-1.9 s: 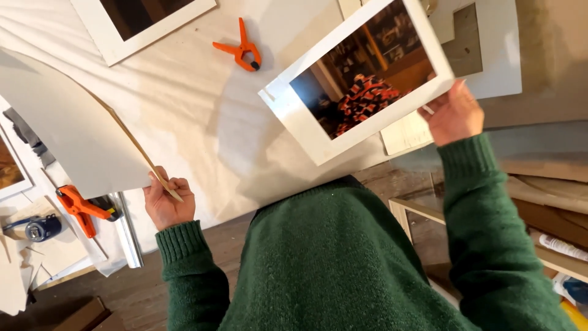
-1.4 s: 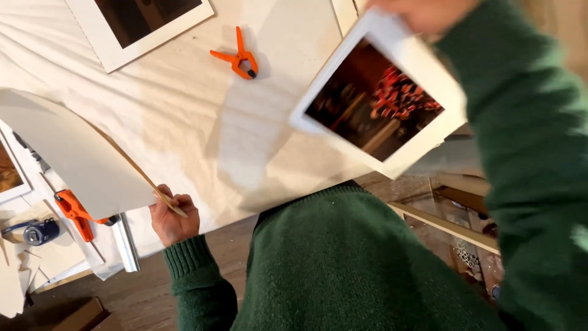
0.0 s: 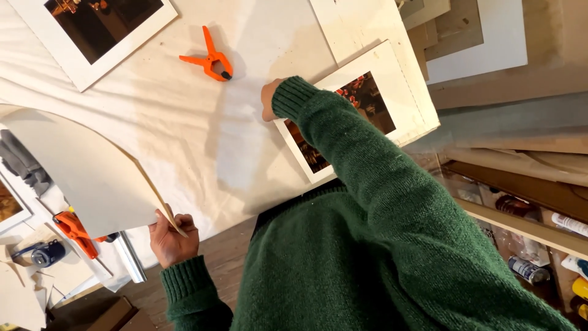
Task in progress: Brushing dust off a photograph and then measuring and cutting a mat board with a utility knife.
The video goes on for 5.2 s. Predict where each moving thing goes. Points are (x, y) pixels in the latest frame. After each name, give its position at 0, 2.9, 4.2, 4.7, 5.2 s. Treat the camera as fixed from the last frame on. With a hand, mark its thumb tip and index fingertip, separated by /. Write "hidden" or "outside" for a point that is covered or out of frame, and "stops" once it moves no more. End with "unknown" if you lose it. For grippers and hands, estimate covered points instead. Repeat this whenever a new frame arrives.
white-bordered photograph of a red patterned garment: (354, 106) (407, 154) stops
beige mat board sheet: (87, 173) (141, 154) (344, 139) (338, 114) (348, 105)
left hand: (157, 211)/(156, 210) (182, 208)/(180, 206) (292, 115)/(297, 113) (293, 83)/(296, 79) (300, 74)/(299, 68)
right hand: (274, 118)/(285, 115) (402, 12)/(396, 18) (426, 141)/(412, 141) (403, 141)/(400, 141) (405, 139)/(411, 136)

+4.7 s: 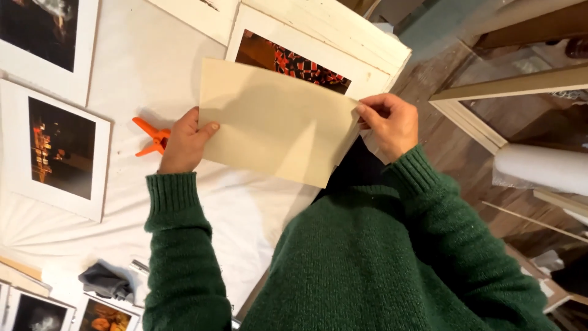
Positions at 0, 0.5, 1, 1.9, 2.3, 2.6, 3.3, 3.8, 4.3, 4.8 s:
beige mat board sheet: (276, 121) (278, 109) (282, 101) (274, 102) stops
left hand: (215, 122)/(219, 112) (214, 112)/(214, 102) (207, 108)/(202, 88) (203, 109)/(199, 90) (203, 109)/(200, 89) (204, 109)/(199, 90) stops
right hand: (361, 106)/(361, 105) (363, 103)/(367, 98) (363, 100)/(371, 96) (361, 103)/(368, 95) (361, 102)/(368, 95) (361, 102)/(367, 95) (357, 110)/(372, 99) stops

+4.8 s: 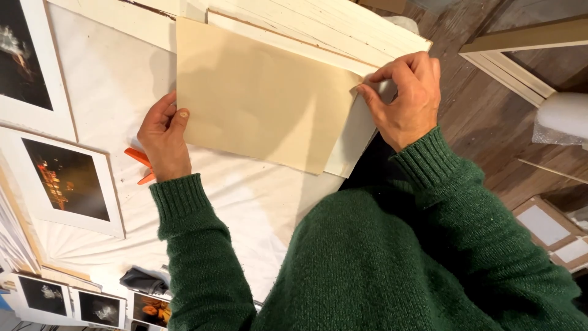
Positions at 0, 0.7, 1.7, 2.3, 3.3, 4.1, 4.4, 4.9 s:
beige mat board sheet: (262, 98) (265, 97) (271, 96) (268, 97) (268, 94) (269, 89) (268, 85) (266, 91)
left hand: (186, 111)/(177, 92) (188, 112)/(180, 93) (188, 129)/(176, 117) (188, 129)/(184, 117) (250, 142)/(220, 131) (290, 149)/(279, 124) (286, 164)/(286, 138) (261, 158)/(241, 141)
right hand: (362, 89)/(377, 82) (364, 87)/(368, 80) (361, 88)/(374, 81) (358, 88)/(370, 78) (357, 87)/(369, 77) (398, 91)/(405, 83) (372, 93)/(377, 74) (404, 94)/(412, 82)

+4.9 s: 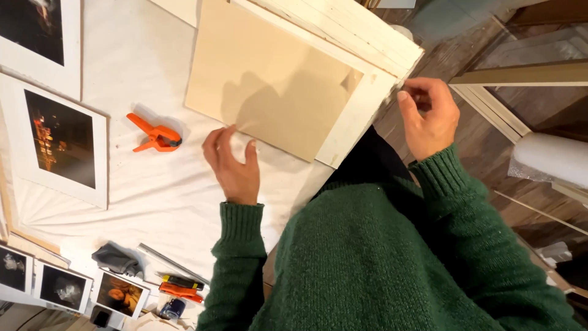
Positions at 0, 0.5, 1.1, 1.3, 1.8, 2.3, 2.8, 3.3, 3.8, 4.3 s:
white-bordered photograph of a red patterned garment: (354, 121) (357, 116) (359, 118) (359, 120) (359, 121) (360, 120) (358, 123) (342, 111) stops
beige mat board sheet: (269, 78) (271, 74) (273, 72) (275, 75) (276, 74) (277, 74) (276, 76) (272, 77) (275, 73) (264, 60)
orange spring clamp: (156, 135) (156, 135) (156, 135) (156, 135) (156, 135) (156, 135) (156, 135) (156, 135) (156, 135) (131, 115)
left hand: (257, 145)/(239, 125) (290, 139)/(284, 112) (291, 139)/(285, 112) (290, 140)/(286, 114) (291, 139)/(286, 112) (293, 139)/(288, 111) (292, 139)/(288, 111) (290, 141)/(285, 114) (285, 138)/(277, 115) (175, 135)/(151, 118)
right hand: (401, 94)/(410, 84) (401, 78)/(408, 73) (406, 79)/(401, 82) (407, 81)/(398, 86) (408, 81)/(406, 87) (410, 79)/(409, 85) (410, 81)/(406, 87) (429, 79)/(412, 93) (425, 76)/(411, 92) (420, 100)/(409, 112)

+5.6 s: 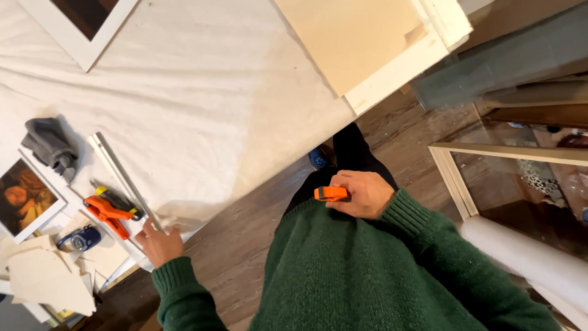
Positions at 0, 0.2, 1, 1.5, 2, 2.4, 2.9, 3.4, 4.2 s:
orange spring clamp: (332, 193) (331, 191) (274, 101) (346, 92) stops
metal straightedge ruler: (126, 182) (128, 191) (171, 155) (165, 13) outside outside outside outside outside
left hand: (176, 227)/(151, 220) (168, 227)/(144, 221) (192, 164)/(188, 161) (229, 75)/(211, 67) (275, 2)/(286, 25) outside (379, 28)/outside (377, 13)/outside (361, 5)/outside
right hand: (330, 205)/(339, 195) (330, 203)/(339, 192) (284, 125)/(291, 112) (366, 80)/(366, 74) (401, 73)/(395, 60) (414, 57)/(408, 56) (447, 31)/(436, 43) (459, 47)/(449, 62) (463, 47)/(454, 64)

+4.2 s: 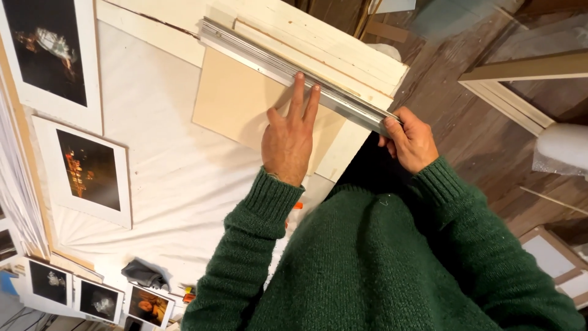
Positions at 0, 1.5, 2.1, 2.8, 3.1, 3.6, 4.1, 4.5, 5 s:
metal straightedge ruler: (297, 78) (300, 74) (297, 76) (287, 67) stops
yellow and black utility knife: (187, 289) (187, 289) (187, 289) (187, 289) (187, 289) (152, 265) (345, 140) (351, 146) (361, 130)
left hand: (282, 126)/(311, 84) (280, 127)/(310, 84) (279, 129)/(307, 85) (207, 233)/(192, 236) (179, 269)/(168, 275) (165, 254)/(168, 255) (336, 154)/(335, 141) (350, 121)/(354, 98) (366, 89)/(371, 75)
right hand: (387, 118)/(386, 130) (386, 119)/(384, 130) (384, 117)/(382, 127) (400, 115)/(392, 129) (381, 128)/(383, 140) (376, 163)/(385, 159) (346, 155)/(342, 134) (361, 143)/(351, 129) (369, 131)/(359, 118)

